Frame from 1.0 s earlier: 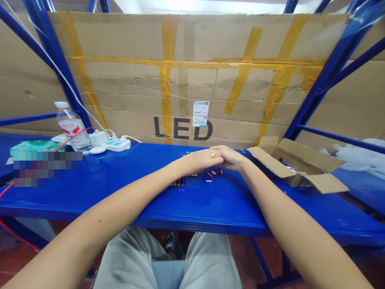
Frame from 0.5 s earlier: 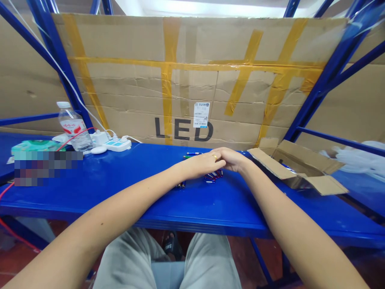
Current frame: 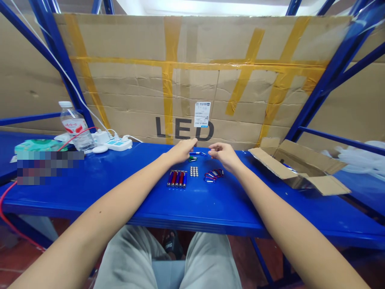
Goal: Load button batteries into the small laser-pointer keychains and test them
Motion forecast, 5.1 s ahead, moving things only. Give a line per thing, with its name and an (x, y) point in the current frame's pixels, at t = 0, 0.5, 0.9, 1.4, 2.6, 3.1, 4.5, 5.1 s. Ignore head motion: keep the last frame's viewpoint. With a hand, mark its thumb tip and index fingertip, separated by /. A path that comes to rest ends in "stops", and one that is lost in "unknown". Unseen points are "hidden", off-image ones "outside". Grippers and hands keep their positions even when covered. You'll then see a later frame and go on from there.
green laser-pointer keychain: (192, 159) (192, 159) (203, 150) (201, 150) (203, 151) (200, 153) (202, 157) (196, 157)
left hand: (189, 151)/(196, 149) (189, 158)/(192, 158) (198, 152)/(202, 155) (201, 151)/(202, 153) (205, 155)/(201, 156) (200, 148)/(196, 157) (193, 158)/(195, 161) (198, 162)/(199, 162)
right hand: (208, 153)/(208, 149) (205, 156)/(202, 157) (202, 155)/(201, 155) (199, 151)/(202, 154) (204, 155)/(207, 158) (204, 155)/(206, 161) (206, 157)/(206, 163) (203, 160)/(199, 160)

